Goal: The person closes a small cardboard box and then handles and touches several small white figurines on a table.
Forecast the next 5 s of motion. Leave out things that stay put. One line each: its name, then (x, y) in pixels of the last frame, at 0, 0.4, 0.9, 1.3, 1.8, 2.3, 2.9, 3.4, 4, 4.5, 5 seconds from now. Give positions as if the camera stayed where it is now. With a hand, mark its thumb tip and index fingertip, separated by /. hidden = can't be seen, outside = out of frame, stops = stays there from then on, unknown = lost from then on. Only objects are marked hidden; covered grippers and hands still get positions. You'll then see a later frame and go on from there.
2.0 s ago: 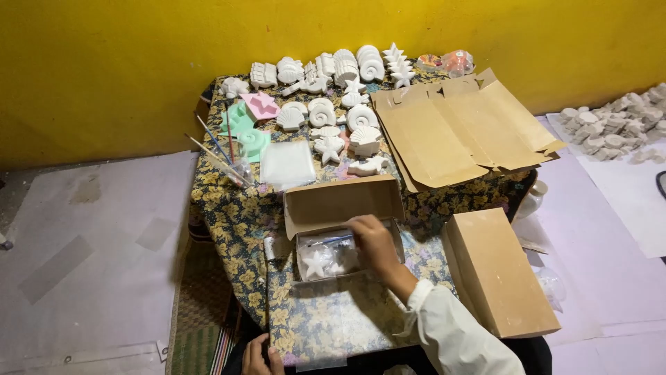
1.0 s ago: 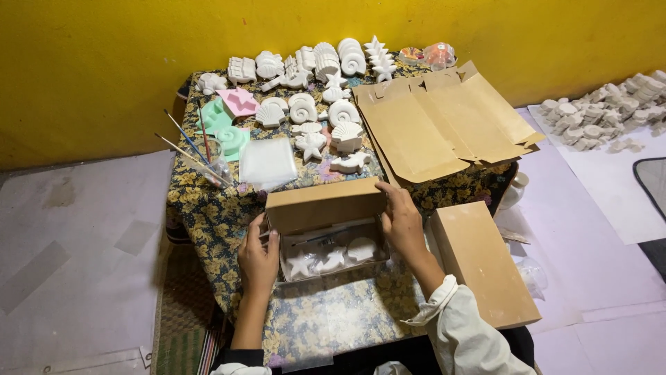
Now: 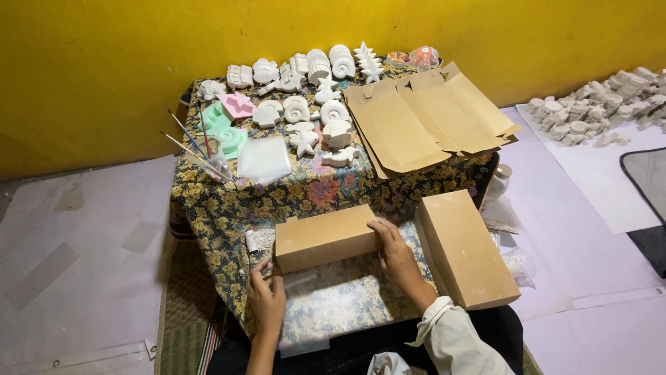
small brown cardboard box: (327, 240) (328, 242) (325, 240) (323, 238) (332, 232) (351, 254) (344, 283) (352, 280) (345, 284) (348, 283) (350, 282)
left hand: (277, 275)/(267, 260) (276, 279)/(276, 274) (289, 265)/(278, 266) (308, 261)/(290, 238) (311, 254)/(282, 231) (314, 275)/(293, 252) (322, 284)/(311, 261) (313, 263)/(313, 254) (314, 263)/(312, 251) (324, 261)/(322, 266) (325, 260)/(320, 267)
right hand: (385, 251)/(369, 222) (384, 253)/(370, 228) (357, 250)/(362, 226) (353, 255)/(359, 228) (373, 240)/(378, 221) (400, 264)/(404, 246) (370, 276)/(369, 252) (320, 265)/(322, 261) (337, 259)/(341, 257) (333, 261)/(336, 259) (369, 248)/(372, 249)

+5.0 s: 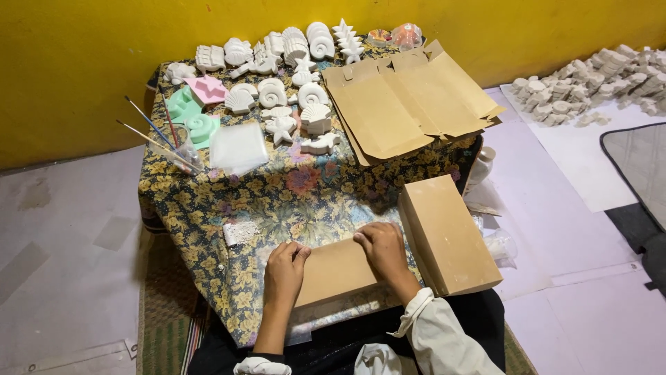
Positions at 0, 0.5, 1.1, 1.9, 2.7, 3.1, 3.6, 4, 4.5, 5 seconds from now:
small brown cardboard box: (335, 271) (331, 270) (334, 270) (330, 268) (333, 268) (329, 279) (390, 250) (471, 224) stops
clear plastic bag: (284, 316) (284, 316) (284, 316) (284, 316) (284, 316) (284, 316) (284, 316) (284, 316) (278, 302) (254, 295)
left hand: (308, 250)/(304, 257) (291, 254)/(281, 242) (295, 302)/(275, 281) (312, 309)/(319, 296) (293, 306)/(277, 291) (280, 312)/(276, 294) (272, 311)/(267, 294) (253, 315)/(247, 301) (274, 312)/(239, 297) (253, 312)/(250, 313)
right hand: (353, 236)/(356, 237) (377, 234)/(373, 225) (387, 280)/(390, 256) (357, 294)/(347, 279) (386, 271)/(383, 261) (378, 287)/(386, 264) (446, 298)/(465, 261) (495, 274)/(520, 271) (488, 272)/(513, 265) (363, 307)/(388, 273)

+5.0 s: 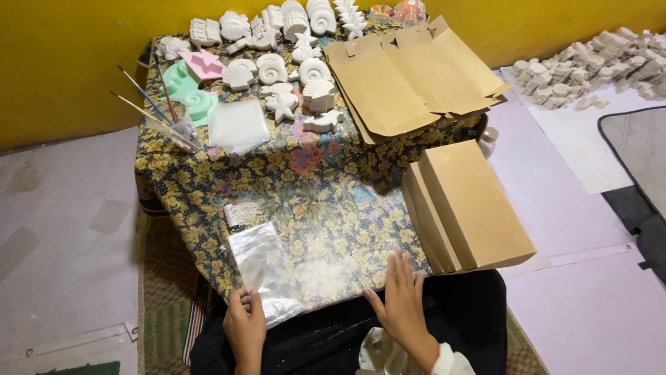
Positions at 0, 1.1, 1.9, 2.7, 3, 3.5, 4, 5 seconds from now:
clear plastic bag: (265, 274) (264, 280) (261, 287) (254, 298) (260, 299) (263, 299) (267, 295) (267, 293)
left hand: (255, 295)/(251, 296) (254, 297)/(252, 298) (242, 300)/(250, 301) (238, 309)/(246, 312) (240, 309)/(248, 314) (243, 309)/(250, 313) (247, 304)/(253, 308) (247, 304)/(251, 310)
right hand: (366, 289)/(392, 256) (316, 252)/(339, 223) (289, 258)/(292, 229) (255, 235)/(261, 209) (274, 237)/(275, 213) (262, 225)/(259, 201) (260, 227)/(263, 204) (369, 231)/(371, 229)

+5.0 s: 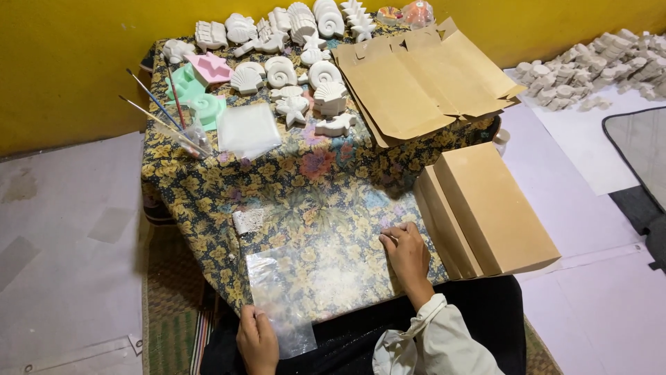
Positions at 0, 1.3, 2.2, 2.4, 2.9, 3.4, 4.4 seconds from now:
right hand: (382, 238)/(384, 236) (386, 232)/(390, 233) (407, 243)/(411, 246) (404, 247)/(409, 248) (403, 246)/(411, 248) (282, 218)/(283, 222) (304, 275)/(303, 242)

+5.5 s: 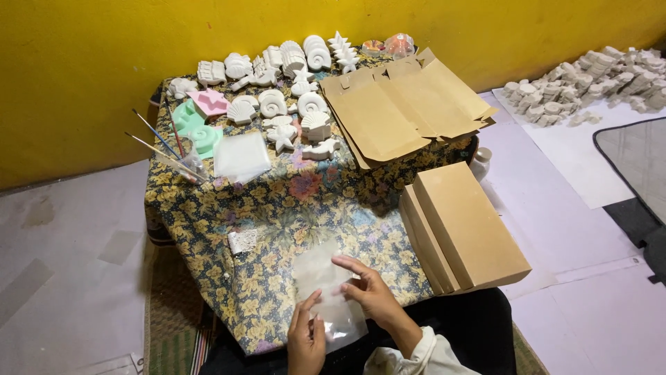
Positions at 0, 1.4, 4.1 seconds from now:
clear plastic bag: (329, 296) (267, 212) (235, 158)
left hand: (320, 320)/(318, 291) (269, 288)/(255, 280) unknown
right hand: (338, 290)/(332, 259) (275, 191)/(269, 174) (213, 75)/(210, 69)

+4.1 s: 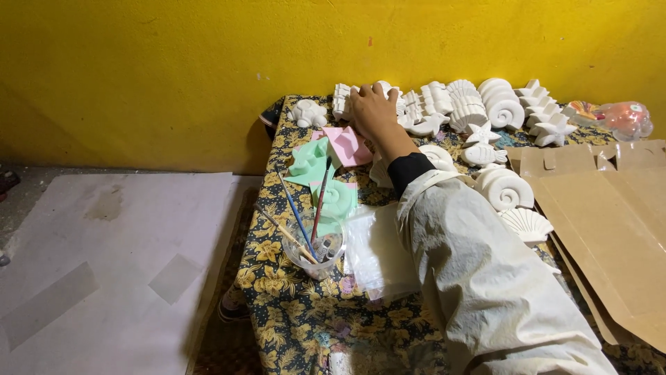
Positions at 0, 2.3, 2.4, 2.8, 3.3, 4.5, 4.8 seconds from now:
small stack of white plaster figurines: (347, 102) (352, 113) (344, 118) (306, 119) hidden outside outside
right hand: (356, 105)/(353, 95) (369, 125)/(365, 109) (350, 137)/(356, 114) (306, 123)/(298, 133) outside outside outside

